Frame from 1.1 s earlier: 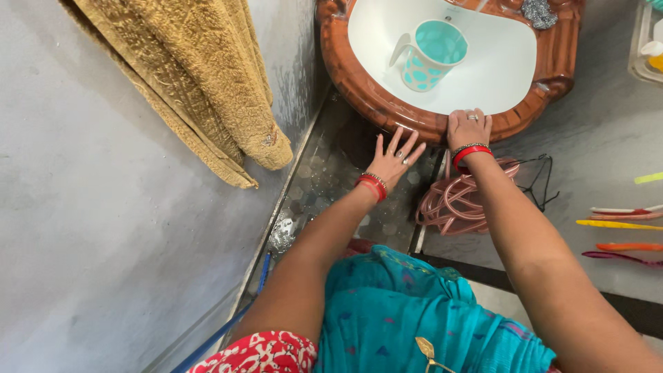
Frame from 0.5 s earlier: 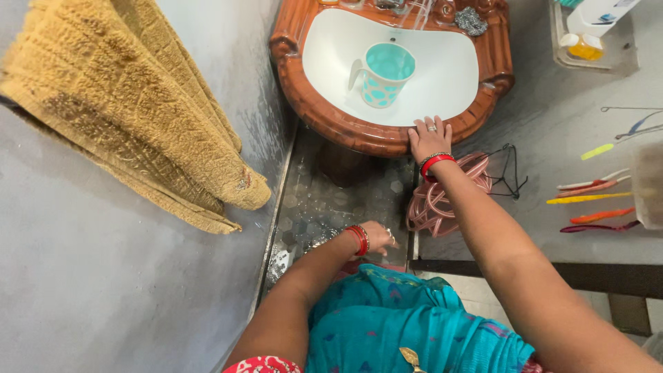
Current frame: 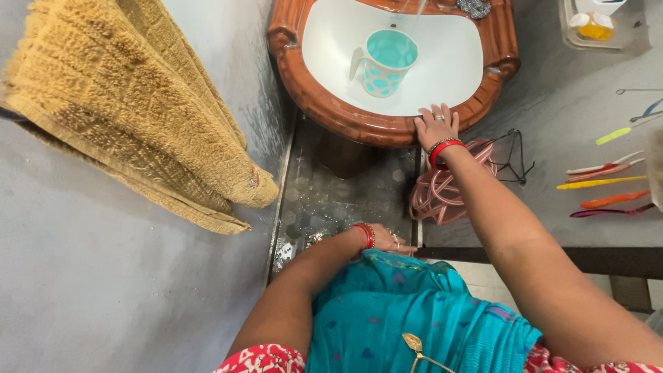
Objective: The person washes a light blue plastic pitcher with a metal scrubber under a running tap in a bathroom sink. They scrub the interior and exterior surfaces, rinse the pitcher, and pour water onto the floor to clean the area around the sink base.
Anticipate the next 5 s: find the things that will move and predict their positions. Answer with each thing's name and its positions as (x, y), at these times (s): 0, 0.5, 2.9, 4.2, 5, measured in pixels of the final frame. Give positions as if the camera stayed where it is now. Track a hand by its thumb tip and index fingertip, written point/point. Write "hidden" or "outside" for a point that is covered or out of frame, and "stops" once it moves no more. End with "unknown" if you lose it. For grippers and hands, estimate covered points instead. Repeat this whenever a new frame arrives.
light blue spotted plastic pitcher: (386, 63) (386, 63) (461, 175) (420, 171) (465, 186)
left hand: (390, 252)/(407, 250) (405, 200)/(413, 192) (345, 156)/(353, 153) (316, 121)/(326, 103) (390, 120)/(404, 104)
right hand: (417, 121)/(422, 110) (419, 122)/(424, 112) (488, 211)/(496, 197) (417, 177)/(422, 173) (464, 178)/(469, 171)

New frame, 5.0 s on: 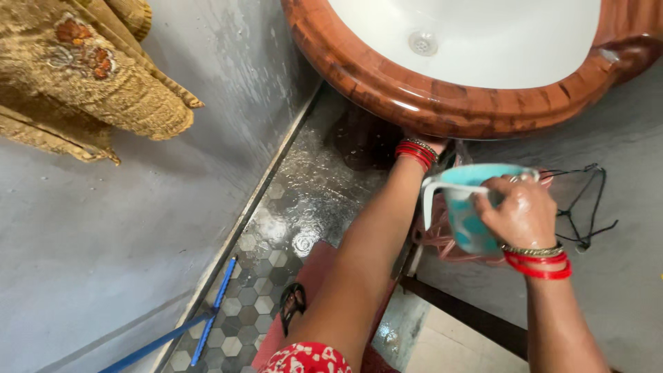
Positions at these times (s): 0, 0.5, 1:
light blue spotted plastic pitcher: (479, 205) (517, 158) outside
left hand: (403, 98)/(429, 82) (364, 167)/(362, 182) (391, 278)/(374, 263)
right hand: (479, 203)/(489, 195) (557, 178)/(572, 177) outside

